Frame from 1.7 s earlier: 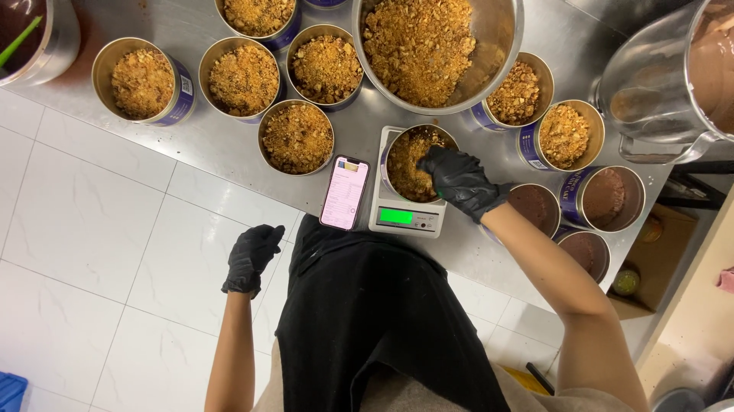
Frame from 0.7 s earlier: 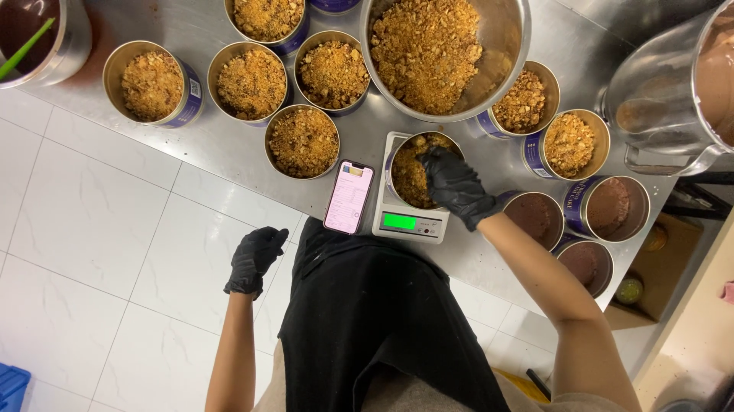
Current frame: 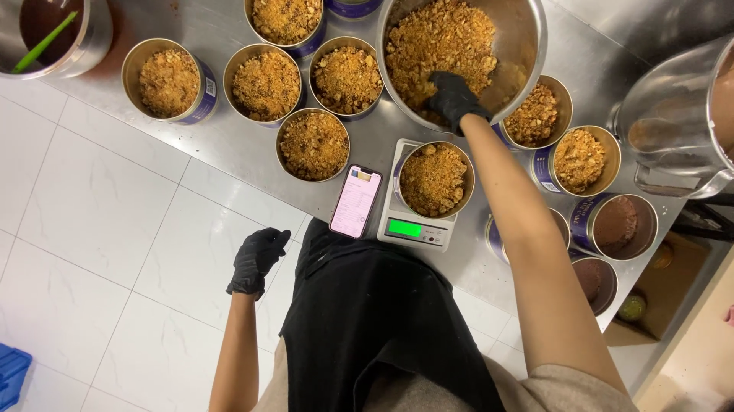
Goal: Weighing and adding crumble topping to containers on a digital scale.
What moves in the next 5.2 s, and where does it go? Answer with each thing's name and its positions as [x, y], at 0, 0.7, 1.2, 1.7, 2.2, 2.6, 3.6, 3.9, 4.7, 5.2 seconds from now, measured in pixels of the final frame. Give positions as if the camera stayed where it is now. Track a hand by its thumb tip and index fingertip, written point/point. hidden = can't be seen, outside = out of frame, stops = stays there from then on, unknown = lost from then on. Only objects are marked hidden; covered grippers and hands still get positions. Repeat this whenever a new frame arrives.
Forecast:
right hand: [425, 104]/[431, 74] [479, 75]/[464, 73] [431, 176]/[427, 157] [423, 186]/[415, 166] [467, 94]/[471, 75] [492, 79]/[488, 55] [428, 168]/[432, 150] [429, 165]/[431, 147] [452, 112]/[456, 102] [430, 171]/[431, 158]

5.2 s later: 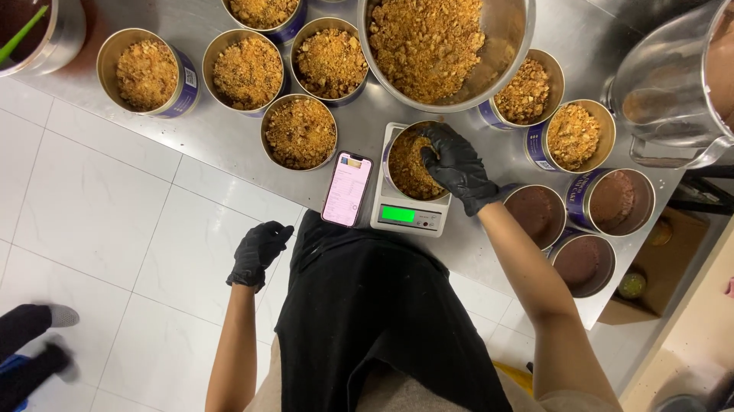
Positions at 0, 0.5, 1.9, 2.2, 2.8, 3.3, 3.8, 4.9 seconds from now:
left hand: [292, 228]/[286, 239] [293, 228]/[287, 237] [294, 227]/[288, 237] [294, 227]/[288, 236] [295, 227]/[289, 237] [294, 227]/[288, 237] [294, 227]/[288, 237] [395, 186]/[376, 174]
right hand: [423, 156]/[423, 142] [426, 167]/[420, 157] [443, 149]/[437, 132] [415, 186]/[411, 173] [425, 154]/[422, 149] [427, 173]/[413, 154] [405, 177]/[399, 155] [568, 114]/[557, 97]

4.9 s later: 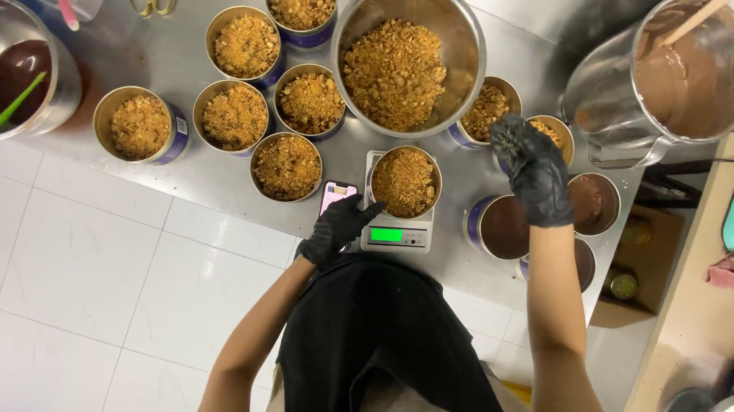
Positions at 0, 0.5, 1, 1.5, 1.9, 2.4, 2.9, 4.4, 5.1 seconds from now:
purple tin with crumble topping: [405, 182] [371, 186] [162, 197] [187, 179] [195, 177] stops
purple tin with chocolate filling: [503, 227] [503, 227] [501, 219] [419, 190] [409, 189] stops
left hand: [379, 209]/[360, 200] [331, 198]/[334, 203] [150, 226]/[163, 233] [165, 208]/[185, 208] [188, 271]/[205, 261] [273, 286]/[281, 288] [266, 291]/[273, 292] [408, 250]/[407, 252] [405, 258]/[413, 250]
right hand: [526, 132]/[515, 118] [543, 227]/[534, 217] [477, 245]/[481, 239] [414, 230]/[412, 221] [403, 225]/[400, 207] [375, 98]/[387, 53] [379, 114]/[379, 72] [385, 91]/[382, 75] [387, 86]/[385, 73]

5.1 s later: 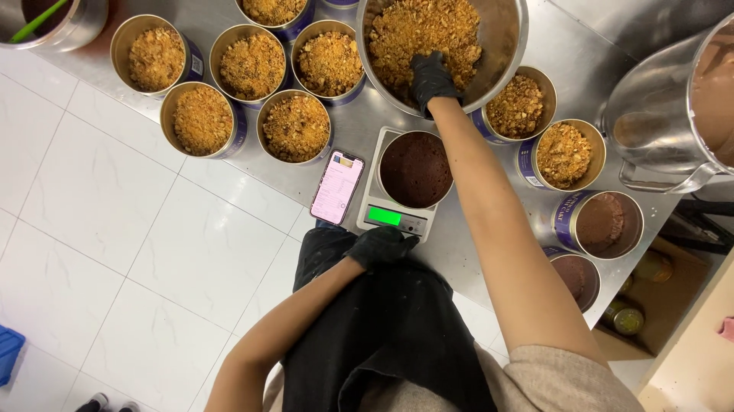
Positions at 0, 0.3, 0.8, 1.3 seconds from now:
left hand: [407, 247]/[417, 240] [340, 253]/[346, 239] [292, 241]/[301, 246] [272, 265]/[280, 272]
right hand: [421, 69]/[422, 55] [425, 82]/[422, 65] [446, 58]/[453, 42] [476, 51]/[477, 39]

